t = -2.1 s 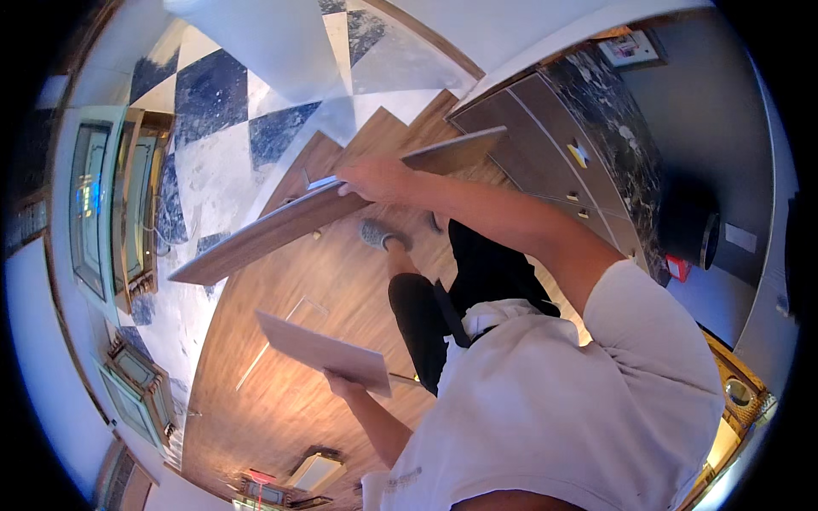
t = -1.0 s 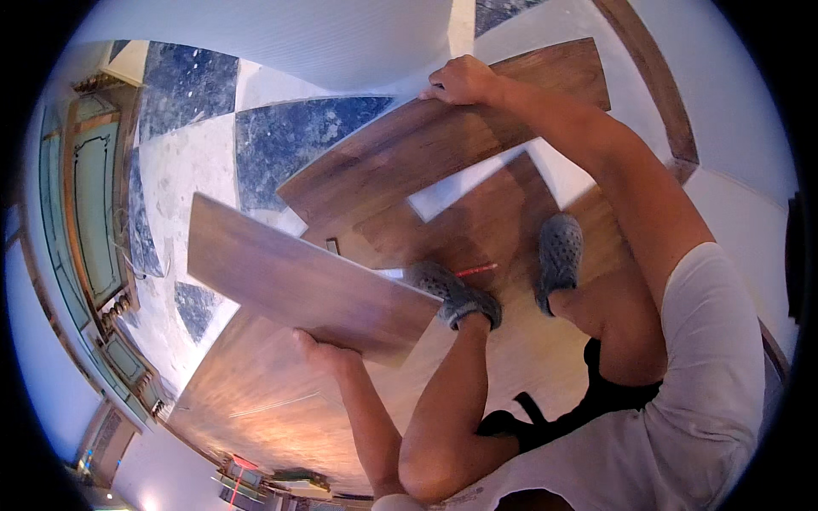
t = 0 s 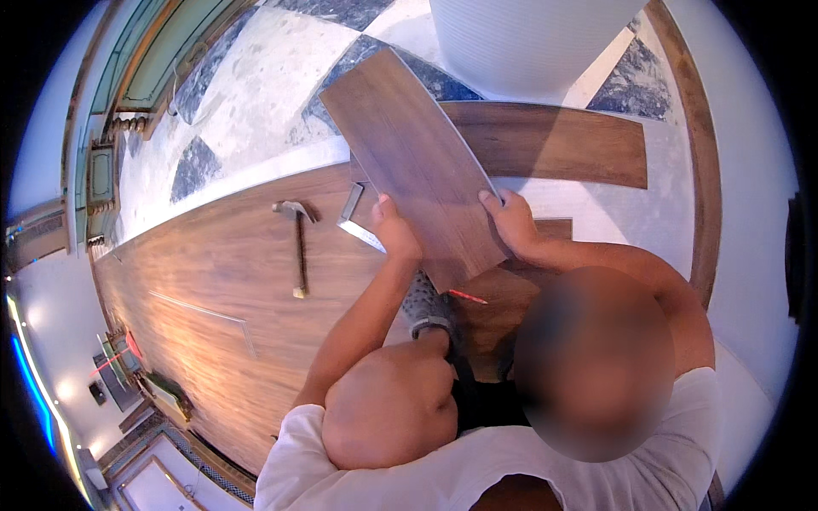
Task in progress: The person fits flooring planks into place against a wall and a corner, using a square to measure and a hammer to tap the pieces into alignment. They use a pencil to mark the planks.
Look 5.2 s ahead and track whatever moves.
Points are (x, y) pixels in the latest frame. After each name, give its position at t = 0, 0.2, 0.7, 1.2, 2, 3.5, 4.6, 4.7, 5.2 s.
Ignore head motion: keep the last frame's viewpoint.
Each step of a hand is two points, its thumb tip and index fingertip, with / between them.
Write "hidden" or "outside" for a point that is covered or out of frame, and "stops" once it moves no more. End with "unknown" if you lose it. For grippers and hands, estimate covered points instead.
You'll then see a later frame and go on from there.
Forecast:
medium wood-look floor plank: (415, 166) (429, 160) (478, 150) (529, 128) stops
short wood-look floor plank: hidden hidden (355, 186) (439, 164) (645, 257) (653, 270) (657, 285) (655, 284) (659, 277)
left hand: (382, 196)/(396, 192) (378, 186)/(387, 184) (322, 207)/(324, 199) (401, 181)/(397, 164) (634, 245)/(635, 236) (649, 257)/(652, 247) (653, 264)/(656, 257) stops
right hand: (482, 194)/(489, 204) (502, 173)/(510, 183) (547, 134)/(557, 143) (525, 192)/(519, 187) (650, 271)/(649, 274) (652, 290)/(652, 284) (654, 295)/(650, 299) (653, 298)/(650, 302) (661, 289)/(658, 299)

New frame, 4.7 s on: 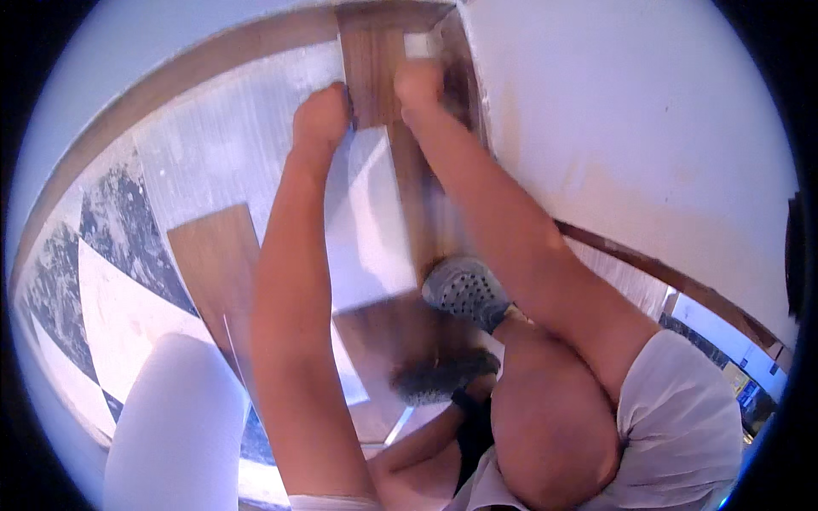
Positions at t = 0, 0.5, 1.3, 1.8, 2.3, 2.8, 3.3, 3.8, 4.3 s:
short wood-look floor plank: (373, 77) (361, 79) (378, 73) (393, 89) (388, 89) (399, 87) (394, 78) (387, 90) (356, 89)
left hand: (345, 104)/(334, 96) (342, 112)/(328, 103) (357, 106)/(346, 94) (372, 98)/(362, 90) (366, 96)/(359, 93) (386, 128)/(374, 121) (279, 321)/(249, 305) (409, 447)/(401, 438) (364, 419)/(356, 410)
right hand: (396, 67)/(403, 67) (380, 69)/(398, 66) (396, 66)/(406, 64) (385, 43)/(393, 33) (385, 47)/(387, 37) (389, 40)/(392, 34) (375, 35)/(382, 30) (325, 42)/(325, 34) (308, 71)/(308, 69)

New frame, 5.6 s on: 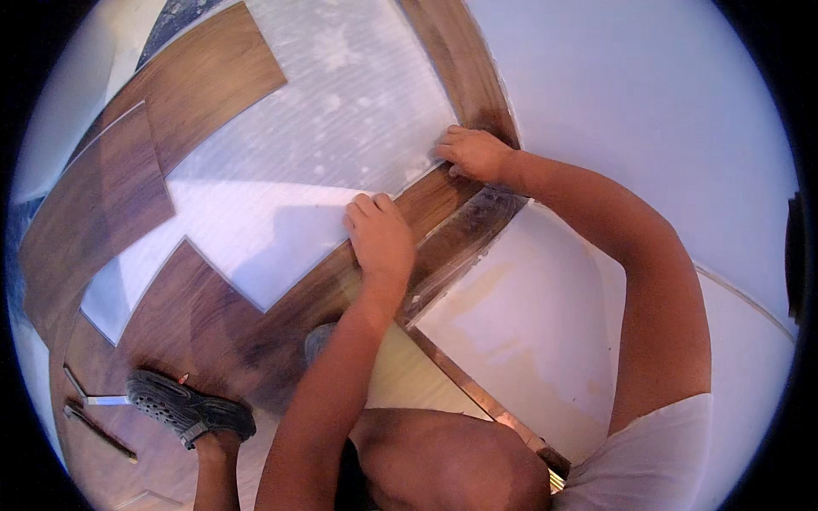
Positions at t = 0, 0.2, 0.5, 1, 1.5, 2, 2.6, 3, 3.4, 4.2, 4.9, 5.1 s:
short wood-look floor plank: (432, 198) (430, 198) (430, 195) (429, 199) (426, 202) (426, 210) (428, 202) (424, 206) (422, 206) (427, 203) (410, 201) (448, 204)
left hand: (388, 214)/(380, 208) (386, 210)/(378, 205) (396, 208)/(381, 202) (399, 212)/(379, 203) (400, 211)/(377, 203) (398, 211)/(378, 203) (406, 210)/(380, 204) (406, 214)/(395, 195) (402, 209)/(401, 189) (415, 215)/(397, 191) (394, 193)/(386, 192) (396, 210)/(387, 210)
right hand: (453, 167)/(443, 156) (450, 172)/(443, 158) (447, 173)/(442, 157) (451, 176)/(449, 152) (444, 180)/(441, 159) (420, 196)/(418, 173) (447, 173)/(446, 153) (423, 190)/(417, 177) (420, 189)/(415, 180) (435, 200)/(421, 170) (419, 183)/(417, 161) (438, 175)/(439, 167)

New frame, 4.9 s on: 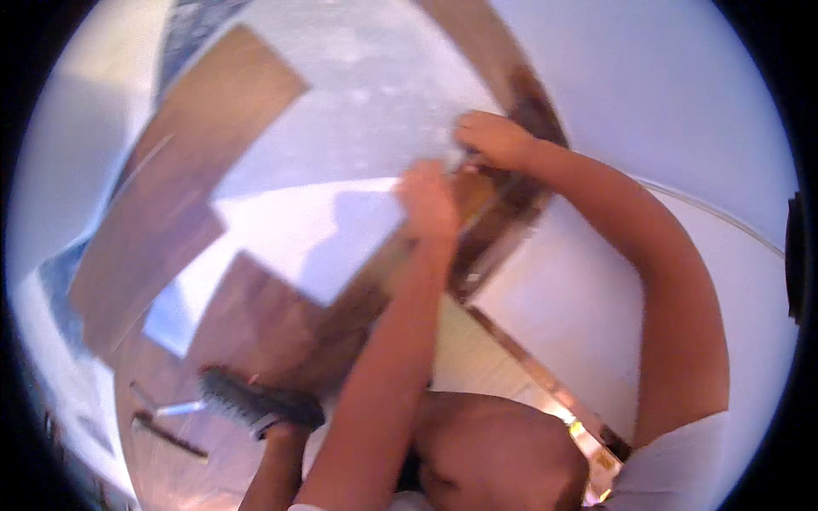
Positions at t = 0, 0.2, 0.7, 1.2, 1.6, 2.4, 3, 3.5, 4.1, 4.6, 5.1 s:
short wood-look floor plank: (473, 187) (510, 187) (519, 176) (519, 176) (519, 176) (519, 176) (519, 176) (519, 176) (523, 181) stops
metal try square: (176, 409) (176, 409) (184, 406) (185, 385) (187, 368) (178, 294) (234, 290) (728, 276) (612, 223) (601, 233) (597, 245)
left hand: (456, 180)/(448, 179) (459, 196)/(450, 197) (210, 406)/(205, 393) (192, 399)/(183, 384) (205, 369)/(188, 346) (237, 384)/(232, 377) (189, 401)/(175, 390) (400, 205)/(388, 198) (479, 189)/(487, 181) (480, 194)/(487, 188) (485, 194)/(486, 195)
right hand: (479, 168)/(474, 146) (497, 158)/(498, 150) (328, 258)/(336, 237) (239, 340)/(243, 325) (213, 347)/(202, 325) (226, 280)/(236, 272) (283, 260)/(286, 235) (637, 197)/(609, 178) (573, 208)/(567, 215) (565, 219)/(558, 239) (562, 227)/(560, 226)

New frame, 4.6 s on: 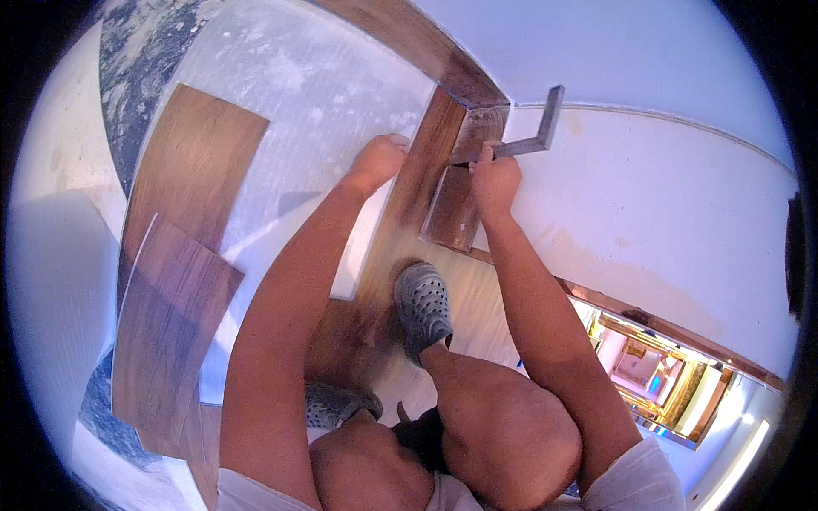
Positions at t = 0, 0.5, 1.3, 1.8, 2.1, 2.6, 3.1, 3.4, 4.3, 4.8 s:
short wood-look floor plank: (436, 125) (434, 128) (434, 128) (439, 128) (438, 127) (436, 123) (433, 128) (434, 129) (427, 134) (426, 141)
metal try square: (516, 148) (517, 160) (513, 156) (491, 153) (497, 152) (474, 103) (519, 145) (521, 139) (525, 136) (529, 131)
left hand: (402, 154)/(406, 146) (406, 152)/(407, 152) (406, 158)/(406, 155) (411, 159)/(405, 149) (410, 159)/(407, 150) (404, 159)/(409, 151) (401, 160)/(406, 146) (401, 159)/(406, 145) (469, 189)/(459, 163) (417, 201)/(399, 178)
right hand: (483, 146)/(483, 163) (483, 154)/(481, 152) (467, 149)/(471, 150) (461, 154)/(464, 160) (463, 154)/(462, 159) (444, 137)/(450, 144) (473, 143)/(474, 146) (472, 140)/(469, 155) (468, 171)/(470, 164) (466, 157)/(470, 156)

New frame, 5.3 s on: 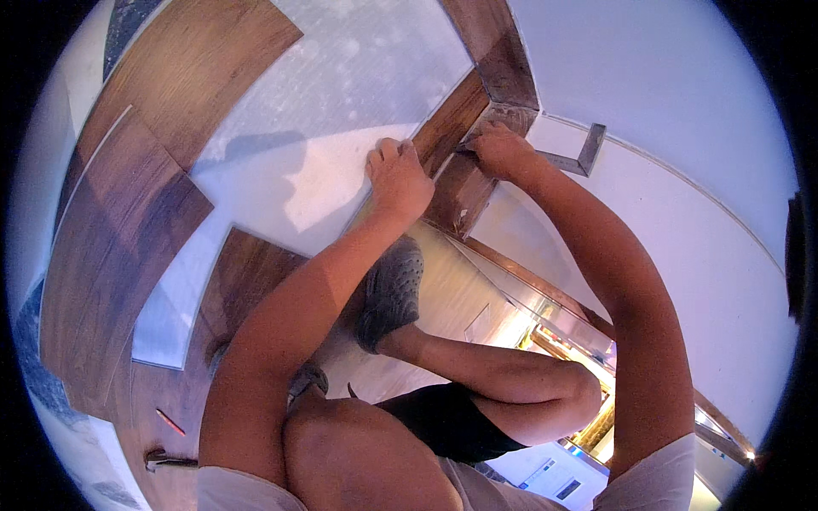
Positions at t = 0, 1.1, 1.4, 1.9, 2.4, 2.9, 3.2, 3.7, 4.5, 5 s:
metal try square: (560, 162) (584, 180) (575, 181) (406, 244) (352, 273) (339, 255) stops
claw hammer: (173, 461) (173, 461) (173, 461) (173, 461) (173, 462) (184, 473) (168, 462) (485, 74) (491, 54) (483, 65)
left hand: (416, 173)/(408, 146) (416, 128)/(418, 118) (429, 132)/(427, 117) (358, 195)/(360, 181) (153, 422)/(145, 422) (145, 425)/(142, 430) (154, 438)/(147, 429) (452, 159)/(417, 83) (407, 143)/(396, 134) (393, 132)/(386, 129)
right hand: (484, 155)/(482, 151) (491, 160)/(488, 151) (488, 156)/(488, 148) (415, 168)/(439, 144) (353, 217)/(377, 195) (293, 225)/(296, 203) (216, 359)/(224, 322) unknown

